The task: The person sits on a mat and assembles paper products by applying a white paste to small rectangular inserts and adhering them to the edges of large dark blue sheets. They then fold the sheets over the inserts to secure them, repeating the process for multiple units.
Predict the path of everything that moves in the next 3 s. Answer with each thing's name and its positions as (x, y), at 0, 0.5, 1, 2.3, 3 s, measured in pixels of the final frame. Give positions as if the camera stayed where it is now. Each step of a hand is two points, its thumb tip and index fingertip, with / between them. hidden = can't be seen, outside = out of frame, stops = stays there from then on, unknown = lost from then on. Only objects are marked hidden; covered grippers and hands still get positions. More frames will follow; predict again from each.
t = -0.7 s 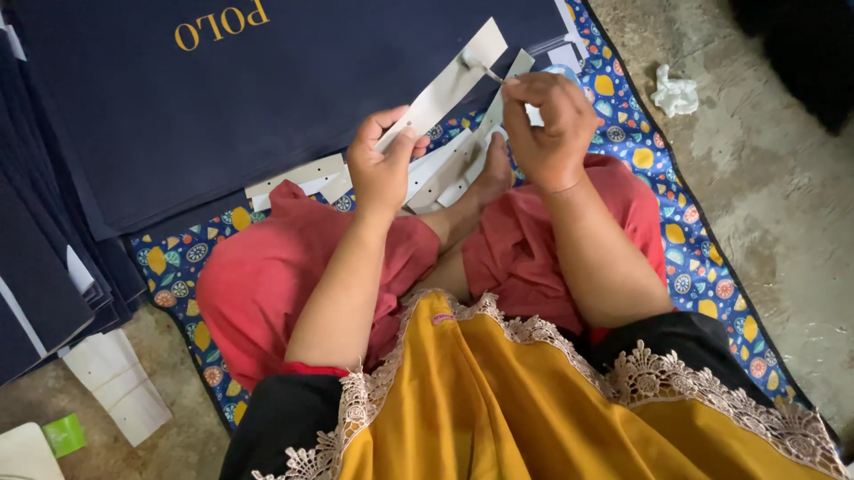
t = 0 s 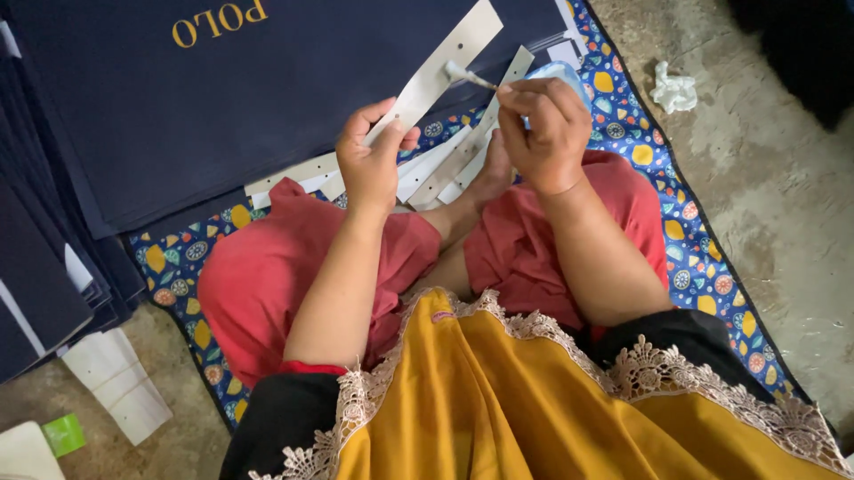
white cardboard strip with holes: (434, 76) (437, 77) (441, 85) (364, 159) (367, 170)
small glue applicator stick: (480, 81) (490, 78) (481, 85) (574, 116) hidden
left hand: (397, 121)/(394, 100) (399, 120)/(398, 106) (405, 124)/(406, 108) (363, 177)/(354, 158) (376, 120)/(382, 116)
right hand: (499, 98)/(498, 101) (510, 93)/(508, 102) (494, 101)/(494, 106) (603, 66)/(599, 64) (492, 106)/(483, 104)

